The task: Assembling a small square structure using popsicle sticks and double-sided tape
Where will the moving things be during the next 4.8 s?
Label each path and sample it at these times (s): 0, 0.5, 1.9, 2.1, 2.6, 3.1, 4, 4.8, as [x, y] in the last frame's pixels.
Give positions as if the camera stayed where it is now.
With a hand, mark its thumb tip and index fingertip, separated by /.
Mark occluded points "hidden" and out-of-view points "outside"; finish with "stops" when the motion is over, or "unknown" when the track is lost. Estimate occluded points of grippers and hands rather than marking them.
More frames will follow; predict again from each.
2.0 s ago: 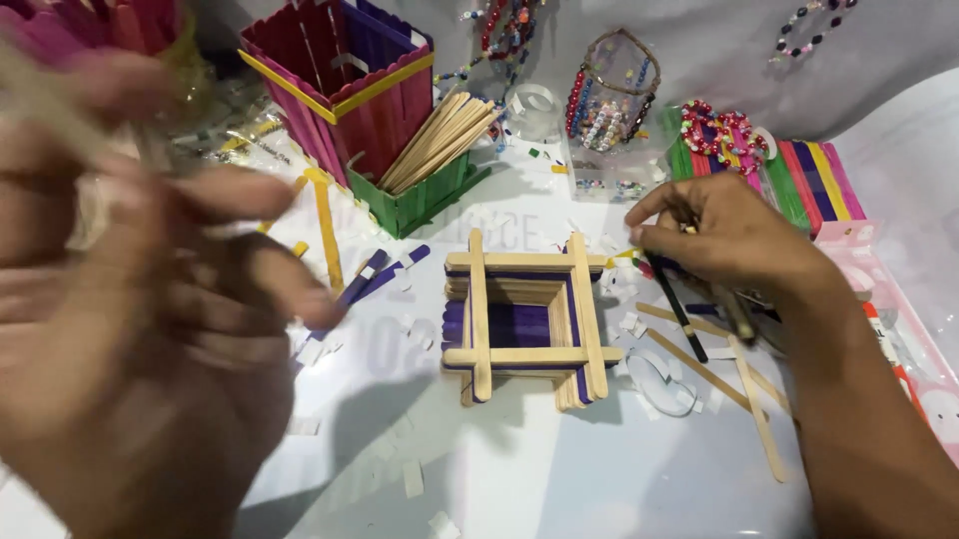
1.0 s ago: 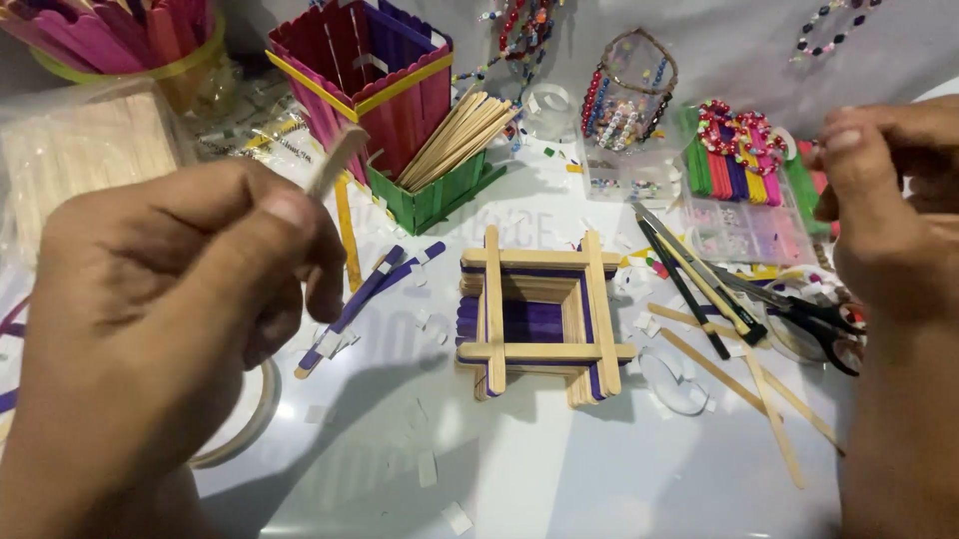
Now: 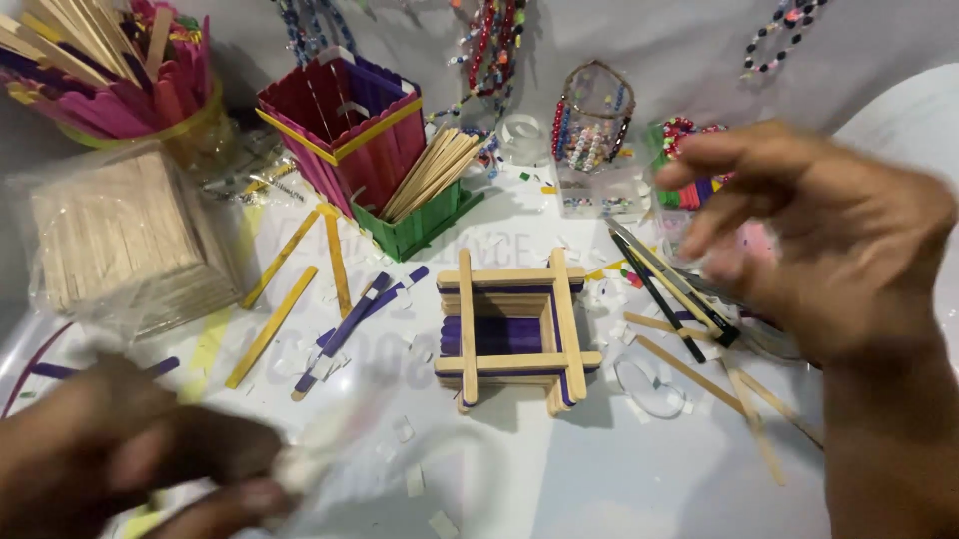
plain wooden popsicle stick: [337, 430] [465, 256] [444, 292] [495, 344] [510, 270] [568, 305] [581, 311] [586, 319]
roll of white double-sided tape: [297, 472] [631, 323] [622, 357] [632, 361] [633, 322] [602, 330] hidden [598, 372]
left hand: [172, 429]/[127, 487] [552, 331]/[476, 275] [544, 343]/[470, 344] [564, 372]/[532, 367] [490, 297]/[526, 354] [557, 327]/[589, 315] [565, 338]/[581, 328] [558, 326]/[576, 333]
right hand: [695, 252]/[691, 154] [663, 260]/[641, 225] [598, 377]/[578, 288] [606, 374]/[581, 343] [660, 316]/[661, 325] [606, 321]/[609, 330] [580, 328]/[586, 336] [581, 344]/[595, 347]

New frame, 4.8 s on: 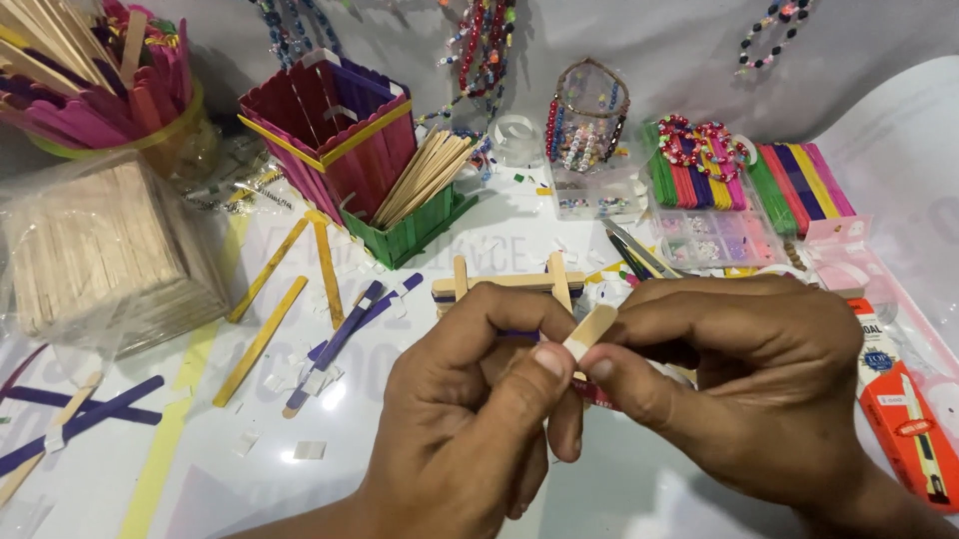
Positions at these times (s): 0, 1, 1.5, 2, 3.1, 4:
plain wooden popsicle stick: [586, 335] [609, 343] [566, 413] [574, 419] [560, 448] [435, 439]
roll of white double-sided tape: [599, 389] [661, 366] [655, 371] [661, 372] [638, 387] [569, 361]
left hand: [557, 344]/[576, 350] [579, 370]/[581, 354] [581, 367]/[580, 363] [592, 391]/[584, 395] [574, 389]/[559, 419] [496, 388]/[504, 393]
right hand: [581, 363]/[596, 365] [599, 368]/[603, 356] [602, 381]/[603, 276] [596, 374]/[611, 362] [600, 400]/[576, 304] [851, 230]/[838, 170]

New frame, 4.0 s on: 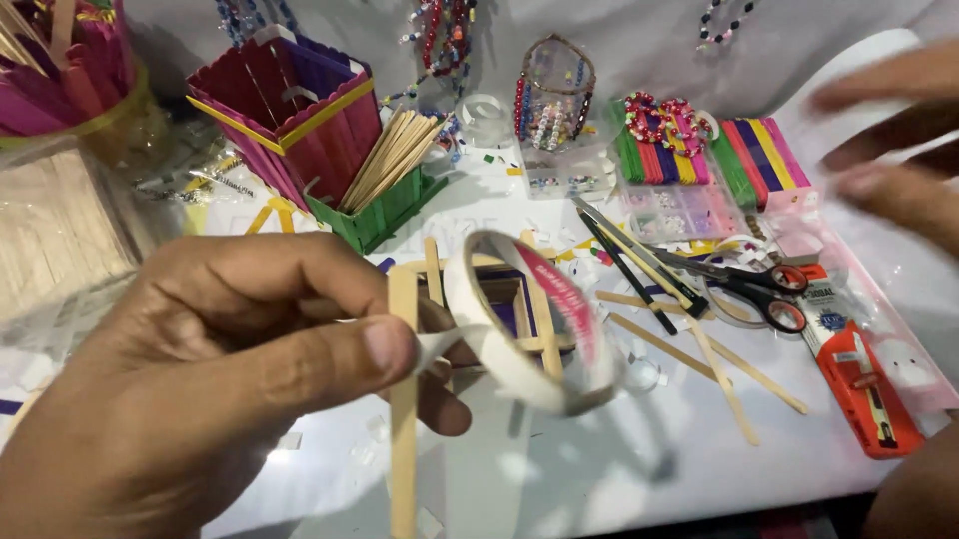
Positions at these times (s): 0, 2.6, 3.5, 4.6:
plain wooden popsicle stick: [403, 404] [555, 444] [555, 445] [608, 467]
roll of white double-sided tape: [532, 322] [591, 363] [588, 368] [599, 378]
black and red scissors: [737, 283] hidden [578, 445] hidden
left hand: [461, 351]/[470, 357] [559, 396]/[542, 422] [561, 400]/[542, 434] [608, 446]/[600, 455]
right hand: [798, 194]/[785, 138] [850, 524]/[826, 488] [576, 515]/[559, 532] unknown

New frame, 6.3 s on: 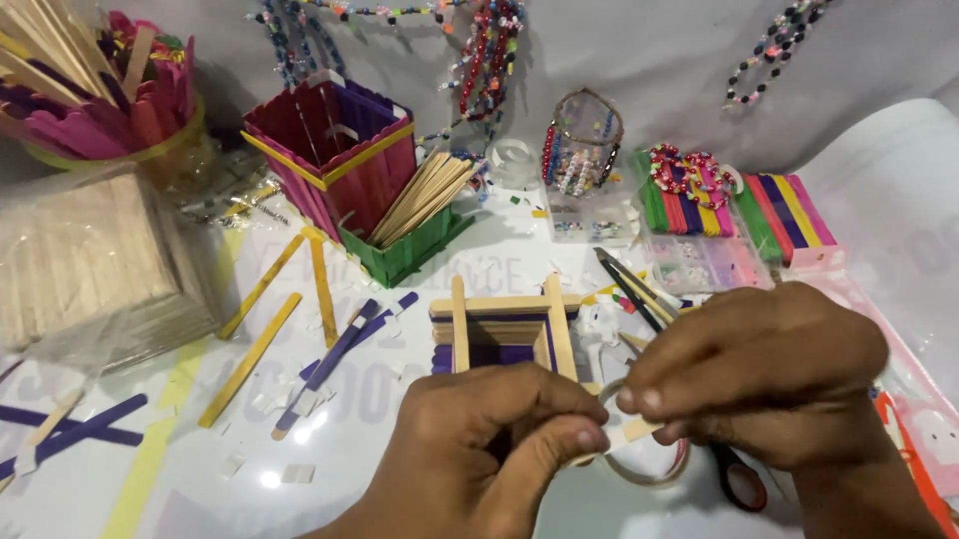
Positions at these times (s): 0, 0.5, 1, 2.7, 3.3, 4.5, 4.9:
plain wooden popsicle stick: [617, 437] [623, 457] [615, 499] [661, 348] [592, 503] [556, 488] [586, 435]
left hand: [596, 421]/[603, 426] [541, 340]/[556, 210] [618, 475]/[645, 452] outside/[360, 536] [611, 474]/[619, 466] [573, 450]/[589, 452] [576, 460]/[581, 466]
right hand: [657, 438]/[644, 405] [704, 368]/[697, 361] [664, 414]/[651, 416] [740, 274]/[730, 261] [658, 422]/[642, 438] [618, 410]/[610, 397] [617, 409]/[609, 397]

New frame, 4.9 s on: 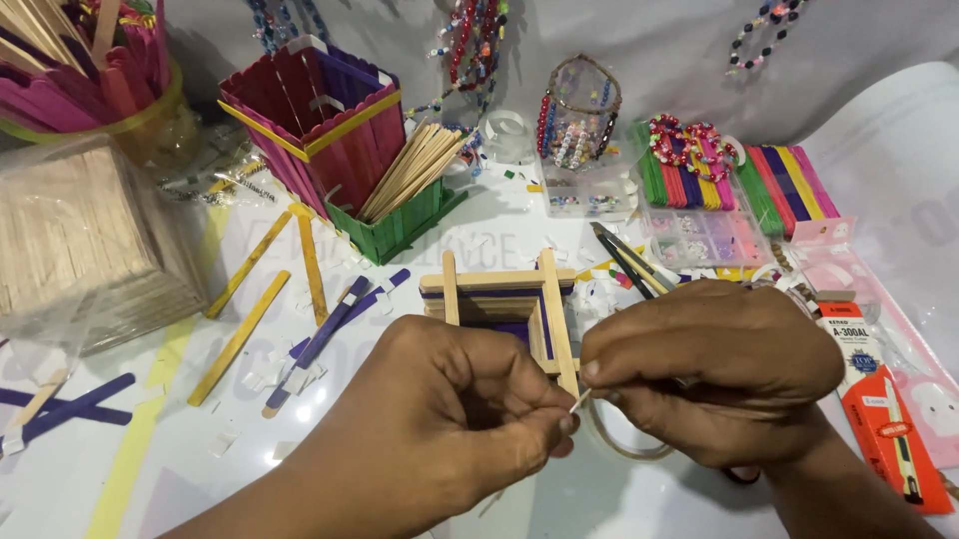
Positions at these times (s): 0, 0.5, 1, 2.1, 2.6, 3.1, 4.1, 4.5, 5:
plain wooden popsicle stick: [572, 409] [543, 480] [580, 420] hidden [584, 434] [569, 486] [545, 455] [537, 347] [508, 292]
left hand: [563, 434]/[568, 441] [577, 447]/[579, 450] [562, 434]/[552, 454] [543, 444]/[526, 472] [552, 459]/[548, 466] [553, 455]/[566, 454] [353, 434]/[309, 435] [378, 398]/[400, 307] [415, 314]/[423, 328]
right hand: [604, 381]/[596, 369] [625, 396]/[605, 400] [629, 379]/[599, 395] [639, 416]/[596, 417] [621, 410]/[601, 400] [605, 439]/[609, 399] [668, 408]/[648, 404] [636, 337]/[642, 329] [596, 294]/[613, 273]

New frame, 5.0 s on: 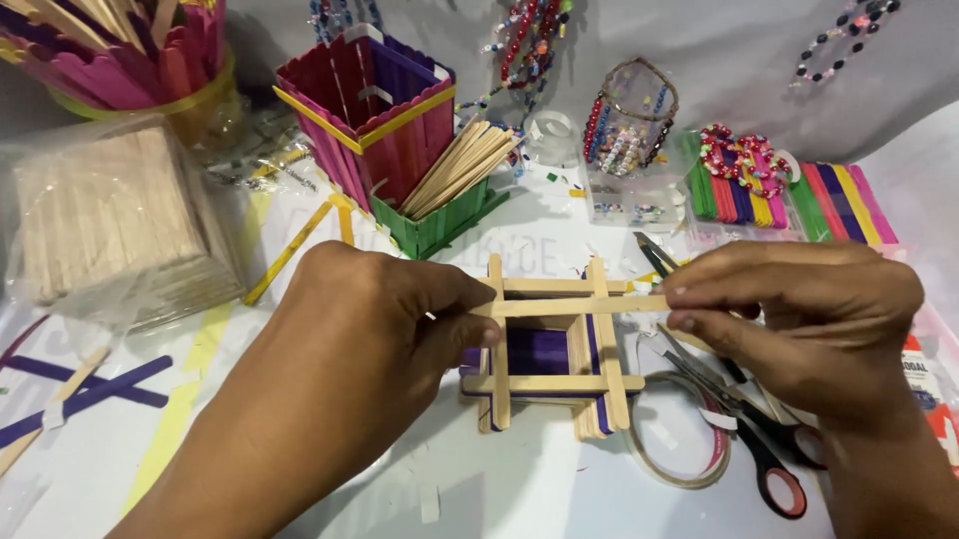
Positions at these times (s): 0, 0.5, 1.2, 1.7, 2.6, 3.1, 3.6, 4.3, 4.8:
plain wooden popsicle stick: [569, 305] [558, 269] [545, 285] [545, 286] [546, 287] [543, 287] [550, 287] [548, 289] [516, 289]
left hand: [474, 322]/[479, 337] [479, 279]/[496, 266] [439, 296]/[461, 325] [445, 299]/[476, 317] [454, 293]/[470, 303] [462, 299]/[475, 283] [466, 285]/[477, 289] [475, 299]/[486, 296] [474, 295]/[481, 303]
right hand: [660, 313]/[682, 293] [625, 279]/[622, 256] [615, 292]/[613, 269] [614, 289]/[612, 270] [616, 290]/[609, 277] [631, 308]/[617, 264] [626, 304]/[618, 284] [618, 302]/[613, 285] [547, 306]/[525, 292]

